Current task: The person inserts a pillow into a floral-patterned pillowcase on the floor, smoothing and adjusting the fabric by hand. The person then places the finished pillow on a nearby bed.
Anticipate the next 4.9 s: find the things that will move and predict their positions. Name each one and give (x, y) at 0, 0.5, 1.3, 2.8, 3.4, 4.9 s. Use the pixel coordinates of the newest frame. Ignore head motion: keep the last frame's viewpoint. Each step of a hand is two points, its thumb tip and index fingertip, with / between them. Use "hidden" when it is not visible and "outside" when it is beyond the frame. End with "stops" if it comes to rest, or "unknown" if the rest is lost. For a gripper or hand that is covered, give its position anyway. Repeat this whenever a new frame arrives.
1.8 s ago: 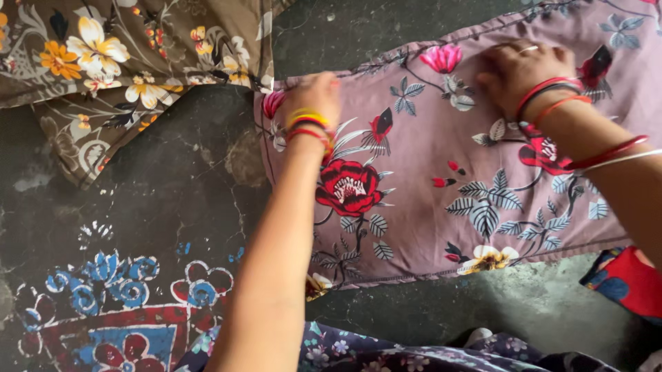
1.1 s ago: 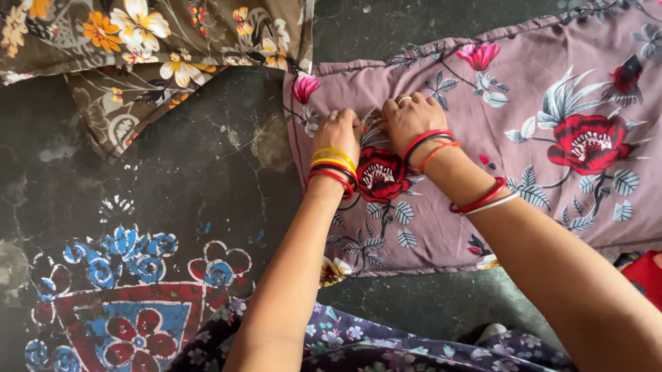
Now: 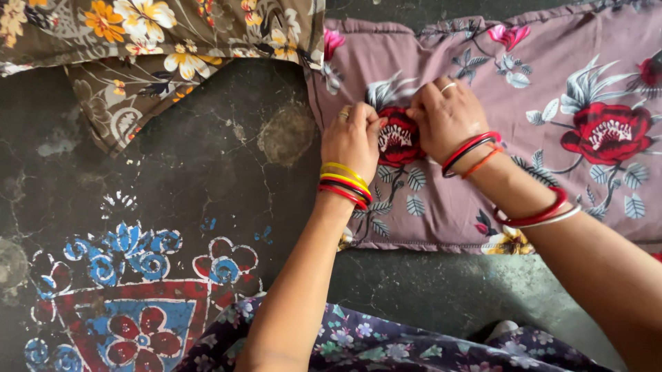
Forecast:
pillow in mauve floral pillowcase: (507, 130) (498, 125) (489, 122) (427, 118) (418, 121) (397, 157)
left hand: (381, 119)/(371, 121) (398, 174)/(373, 158) (389, 169)/(388, 163) (440, 149)/(440, 150) (456, 149)/(454, 143) (476, 118)/(472, 108)
right hand: (413, 112)/(423, 107) (407, 167)/(432, 153) (410, 176)/(413, 173) (466, 158)/(463, 146) (478, 152)/(480, 144) (509, 147)/(519, 136)

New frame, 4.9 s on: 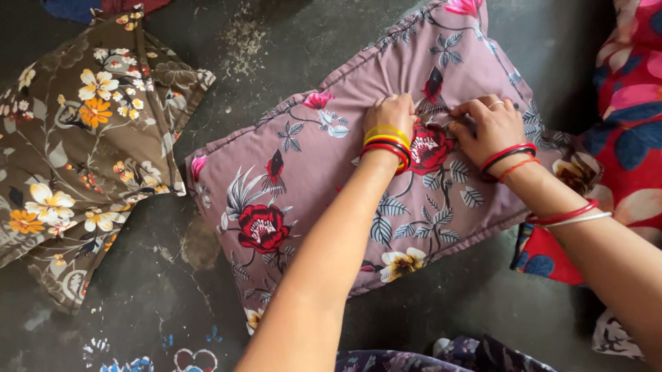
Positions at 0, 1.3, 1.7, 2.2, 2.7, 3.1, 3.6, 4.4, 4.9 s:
pillow in mauve floral pillowcase: (367, 176) (369, 188) (372, 193) (369, 194) (368, 194) (361, 194) (363, 216) (375, 201) (380, 191)
left hand: (417, 115)/(409, 109) (438, 120)/(421, 86) (450, 107)/(430, 77) (448, 118)/(431, 111) (446, 119)/(433, 115) (432, 120)/(423, 101) (400, 147)/(386, 132) (379, 145)/(368, 138) (372, 149)/(372, 149)
right hand: (453, 127)/(457, 115) (502, 89)/(490, 88) (475, 97)/(463, 101) (471, 123)/(462, 120) (470, 126)/(462, 120) (456, 119)/(443, 112) (449, 138)/(441, 131) (501, 65)/(502, 65) (410, 132)/(416, 126)

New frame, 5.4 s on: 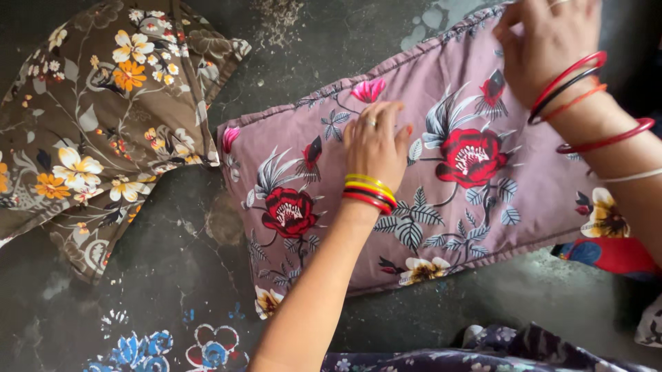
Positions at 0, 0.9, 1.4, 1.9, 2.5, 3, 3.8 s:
pillow in mauve floral pillowcase: (414, 163) (424, 143) (423, 139) (425, 140) (455, 125) (436, 121) (476, 87)
left hand: (410, 127)/(399, 104) (415, 164)/(398, 133) (361, 158)/(344, 139) (394, 156)/(387, 154) (405, 128)/(393, 130) (409, 150)/(376, 114) (415, 86)/(397, 89)
right hand: (503, 40)/(508, 33) (424, 171)/(412, 134) (438, 148)/(435, 117) (428, 146)/(431, 133) (457, 98)/(465, 89) (433, 134)/(435, 92) (491, 31)/(505, 35)

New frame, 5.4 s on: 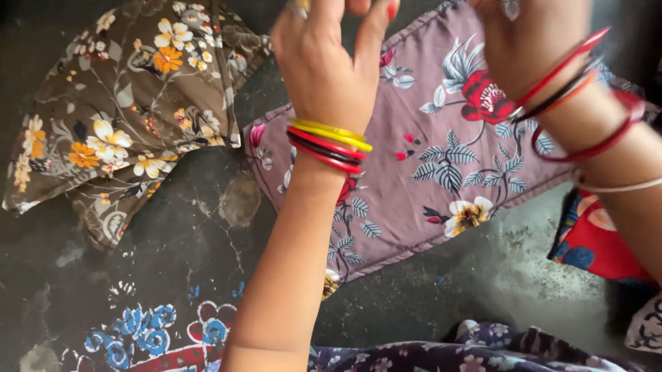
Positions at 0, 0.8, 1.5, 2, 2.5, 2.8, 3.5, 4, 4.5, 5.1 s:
pillow in mauve floral pillowcase: (429, 139) (424, 121) (443, 100) (429, 128) (427, 111) (433, 111) (368, 148) (362, 147) (384, 139) (408, 150)
left hand: (390, 12)/(359, 2) (391, 126)/(377, 103) (411, 84)/(407, 78) (382, 105)/(372, 87) (355, 160)/(332, 131) (348, 151)/(345, 139) (319, 142)/(325, 131) (364, 155)/(321, 106) (352, 147)/(355, 140) (364, 151)/(367, 144)

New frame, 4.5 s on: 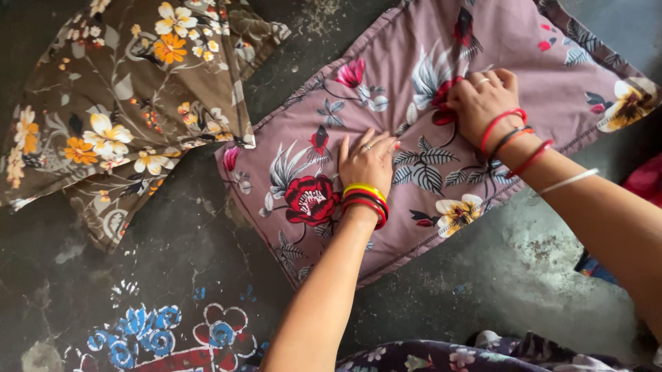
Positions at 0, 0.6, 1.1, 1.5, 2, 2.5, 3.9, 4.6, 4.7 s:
pillow in mauve floral pillowcase: (422, 134) (459, 138) (422, 162) (425, 157) (451, 143) (440, 172) (447, 151) (431, 155) (429, 154)
left hand: (391, 145)/(393, 139) (419, 141)/(421, 134) (422, 166)/(379, 110) (392, 165)/(384, 161) (409, 143)/(399, 142) (400, 132)/(392, 131) (404, 130)/(397, 128) (390, 178)/(374, 158) (385, 172)/(374, 165)
right hand: (447, 102)/(457, 100) (529, 88)/(539, 95) (439, 152)/(451, 103) (435, 151)/(439, 142) (485, 116)/(492, 117) (465, 129)/(471, 126) (499, 95)/(510, 94) (443, 161)/(445, 139) (444, 156)/(445, 143)

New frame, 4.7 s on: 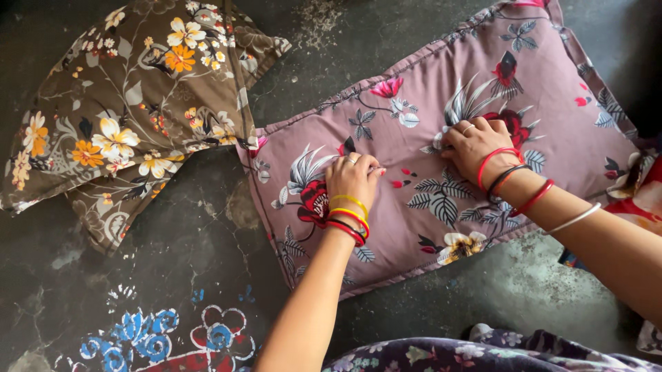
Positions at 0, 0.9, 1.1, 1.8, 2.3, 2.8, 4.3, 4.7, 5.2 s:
pillow in mauve floral pillowcase: (429, 155) (446, 154) (437, 162) (436, 153) (438, 141) (436, 155) (462, 146) (482, 148) (460, 166)
left hand: (385, 172)/(374, 165) (382, 129)/(369, 132) (381, 135)/(367, 137) (377, 170)/(369, 171) (365, 135)/(355, 139) (355, 140)/(346, 143) (390, 145)/(381, 146) (395, 135)/(385, 136) (390, 147)/(381, 148)
right hand: (445, 157)/(447, 144) (500, 96)/(505, 100) (486, 109)/(492, 105) (458, 147)/(457, 139) (501, 91)/(511, 95) (505, 105)/(514, 110) (517, 112)/(522, 114) (556, 96)/(566, 101) (515, 121)/(520, 123)

